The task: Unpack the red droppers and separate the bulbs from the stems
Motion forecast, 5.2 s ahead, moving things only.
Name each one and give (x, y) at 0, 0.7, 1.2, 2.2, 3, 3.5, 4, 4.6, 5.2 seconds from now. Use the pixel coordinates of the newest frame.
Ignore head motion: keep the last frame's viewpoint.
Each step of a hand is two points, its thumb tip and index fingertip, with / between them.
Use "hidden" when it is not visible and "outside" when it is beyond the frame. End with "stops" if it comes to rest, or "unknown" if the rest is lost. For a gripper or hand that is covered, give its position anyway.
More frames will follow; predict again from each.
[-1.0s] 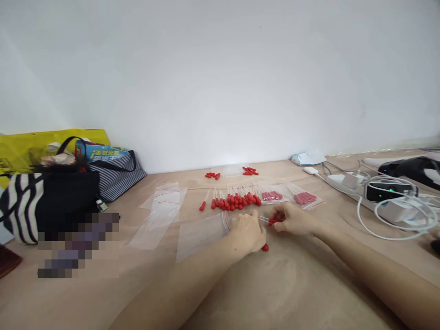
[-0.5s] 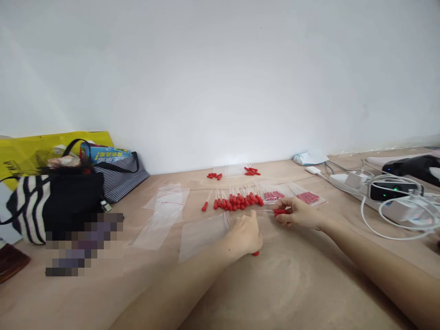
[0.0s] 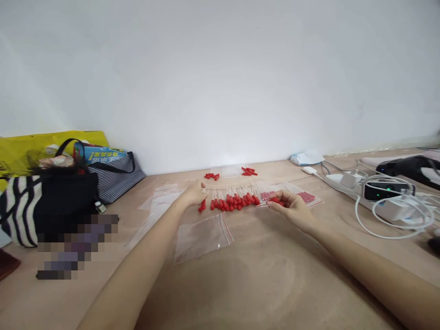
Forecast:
clear zip bag: (202, 238) (202, 238) (202, 238) (201, 237) (140, 232) (129, 239) (133, 241) (133, 241) hidden
clear zip bag: (304, 194) (304, 194) (304, 194) (304, 194) (304, 194) (301, 198) (243, 235) (224, 257) (217, 246)
bunch of red droppers: (274, 201) (228, 195) (215, 204) (211, 207) hidden hidden hidden hidden hidden
red dropper: (225, 225) (199, 199) (202, 203) hidden hidden hidden hidden hidden hidden
right hand: (269, 203)/(270, 200) (225, 195)/(221, 193) (209, 207)/(213, 204) (229, 230)/(234, 239) (276, 188)/(277, 187) (294, 197)/(304, 198) (252, 227)/(248, 220) (251, 223)/(262, 233) (245, 232)/(251, 242)

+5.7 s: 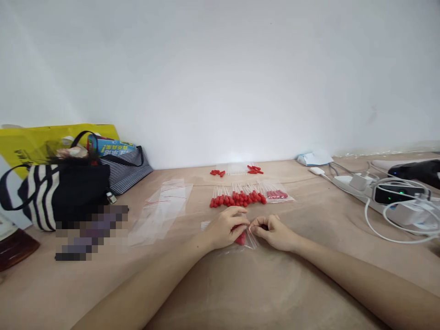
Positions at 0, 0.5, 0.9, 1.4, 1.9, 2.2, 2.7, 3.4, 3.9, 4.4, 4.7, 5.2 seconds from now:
clear zip bag: (230, 235) (228, 234) (228, 234) (229, 231) (228, 231) (227, 230) (226, 229) (224, 230) (225, 232) (223, 234) stops
bunch of red droppers: hidden hidden hidden hidden hidden (237, 232) (244, 227) (245, 228) (248, 229) (254, 231) (263, 229) (274, 228)
left hand: (245, 227)/(251, 229) (243, 223)/(248, 228) (241, 222)/(245, 228) (235, 222)/(239, 221) (226, 237)/(230, 223) (226, 234)/(232, 225) (225, 232)/(229, 220) (225, 235)/(227, 220) (225, 235)/(226, 219) (222, 243)/(230, 223) (223, 248)/(233, 228) (224, 248)/(232, 227)
right hand: (251, 228)/(251, 237) (259, 234)/(252, 232) (252, 225)/(251, 232) (254, 233)/(253, 233) (243, 229)/(244, 234) (241, 248)/(240, 232) (238, 232)/(238, 228) (243, 235)/(244, 231) (248, 235)/(245, 230) (252, 239)/(245, 225) (261, 233)/(254, 230) (271, 233)/(273, 230)

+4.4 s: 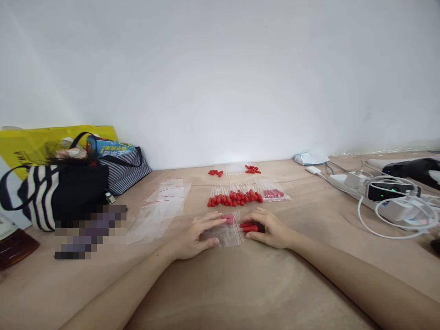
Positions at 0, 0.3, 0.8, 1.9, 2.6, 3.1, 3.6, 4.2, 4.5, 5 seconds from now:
bunch of red droppers: (250, 228) (258, 227) (270, 226) (201, 200) (204, 199) stops
left hand: (218, 241)/(227, 221) (220, 246)/(230, 226) (220, 245)/(228, 226) (211, 192)/(207, 200) (218, 192)/(209, 196) (211, 195)/(204, 199) (209, 191)/(205, 197) (205, 192)/(200, 199) (212, 214)/(213, 214) (216, 233)/(220, 219)
right hand: (248, 237)/(241, 223) (257, 231)/(250, 228) (267, 231)/(268, 228) (245, 219)/(240, 212) (250, 221)/(247, 223) (247, 225)/(245, 229) (245, 227)/(244, 230) (245, 226)/(243, 229) (241, 225)/(237, 226) (231, 225)/(231, 221)

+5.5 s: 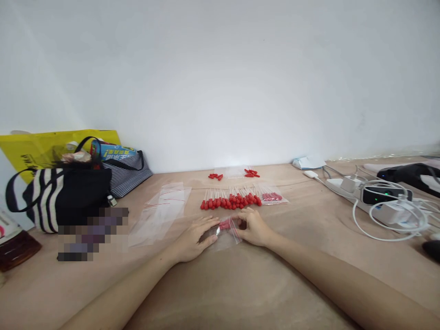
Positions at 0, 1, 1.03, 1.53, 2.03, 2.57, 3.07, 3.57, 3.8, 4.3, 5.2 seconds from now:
clear zip bag: (218, 236) (216, 235) (216, 235) (216, 235) (212, 236) (212, 236) (212, 236) (212, 236) (215, 238) (220, 250) (144, 225)
bunch of red droppers: (227, 225) (242, 230) (243, 230) (272, 194) (235, 230) (203, 200) (205, 203) (205, 204) (205, 204) (205, 204) hidden
right hand: (231, 231)/(229, 224) (244, 237)/(243, 229) (243, 238)/(242, 230) (270, 195)/(271, 192) (243, 237)/(227, 235) (251, 224)/(241, 219) (251, 226)/(241, 223) (250, 227)/(240, 225) (240, 237)/(231, 229) (248, 216)/(247, 220) (270, 192)/(278, 197)

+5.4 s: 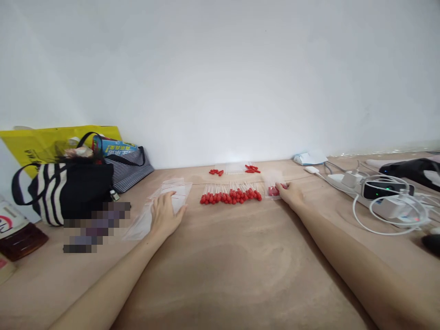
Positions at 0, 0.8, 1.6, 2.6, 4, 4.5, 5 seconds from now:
clear zip bag: (274, 186) (228, 234) (221, 230) stops
left hand: (184, 204)/(175, 193) (215, 220)/(217, 217) (225, 233)/(228, 220) (236, 221)/(241, 223) (233, 217)/(237, 223) (233, 219)/(235, 228) (232, 217)/(238, 223)
right hand: (277, 183)/(281, 189) (229, 226)/(231, 221) (247, 230)/(245, 232) (243, 224)/(243, 229) (242, 220)/(240, 223) (241, 221)/(240, 226) (242, 221)/(239, 222)

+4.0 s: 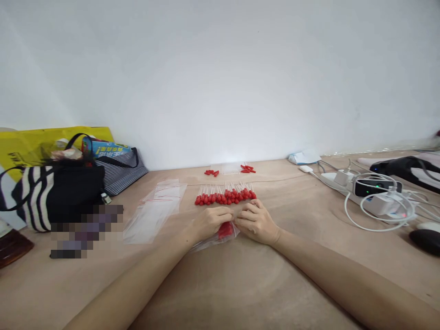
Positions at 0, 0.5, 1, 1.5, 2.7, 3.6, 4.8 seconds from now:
clear zip bag: (216, 233) (216, 234) (214, 234) (212, 235) (224, 228) stops
bunch of red droppers: hidden hidden hidden hidden (240, 222) (248, 220) (263, 195)
left hand: (228, 218)/(232, 224) (228, 221)/(229, 230) (226, 218)/(232, 224) (222, 216)/(227, 224) (223, 236)/(226, 217) stops
right hand: (236, 221)/(235, 225) (236, 222)/(234, 228) (236, 222)/(233, 224) (236, 223)/(236, 230) (236, 240)/(237, 224) (240, 229)/(238, 226) (265, 200)/(259, 191)

